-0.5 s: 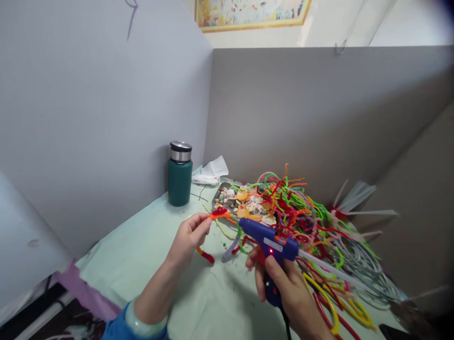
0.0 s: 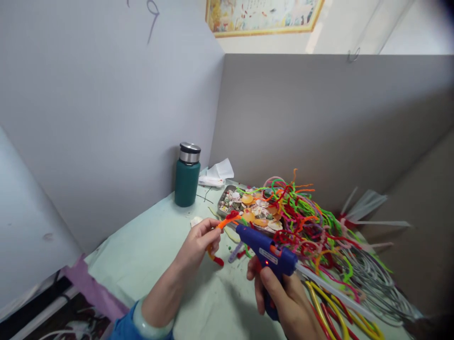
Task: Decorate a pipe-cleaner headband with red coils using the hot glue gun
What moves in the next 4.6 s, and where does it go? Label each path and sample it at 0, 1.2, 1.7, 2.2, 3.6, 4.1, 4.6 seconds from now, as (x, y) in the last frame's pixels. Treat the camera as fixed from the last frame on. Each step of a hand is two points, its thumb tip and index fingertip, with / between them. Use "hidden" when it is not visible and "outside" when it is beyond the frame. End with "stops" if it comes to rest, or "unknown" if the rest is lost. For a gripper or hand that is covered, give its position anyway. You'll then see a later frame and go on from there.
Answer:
blue hot glue gun: (268, 252) (260, 261) (254, 258) hidden (259, 237) (264, 257) (272, 265)
rainbow pipe-cleaner headband: (225, 223) (217, 218) (213, 217) (213, 217) (214, 218) (212, 212) (208, 236)
left hand: (222, 229)/(223, 230) (212, 225)/(214, 225) (209, 224)/(210, 224) (209, 224)/(210, 223) (217, 226)/(212, 220) (207, 218)/(208, 214) (197, 242)/(201, 239)
right hand: (261, 266)/(250, 273) (253, 269)/(256, 293) (248, 265)/(252, 288) unknown

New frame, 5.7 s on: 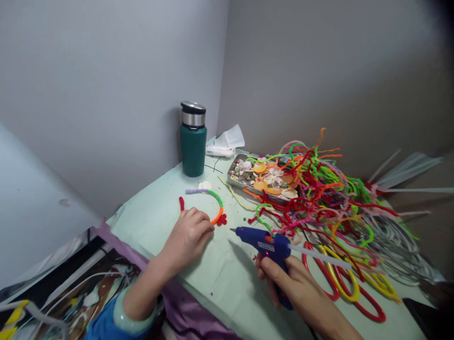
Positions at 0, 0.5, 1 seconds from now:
right hand: (262, 257)/(260, 277) (264, 261)/(255, 270) (261, 264)/(252, 273)

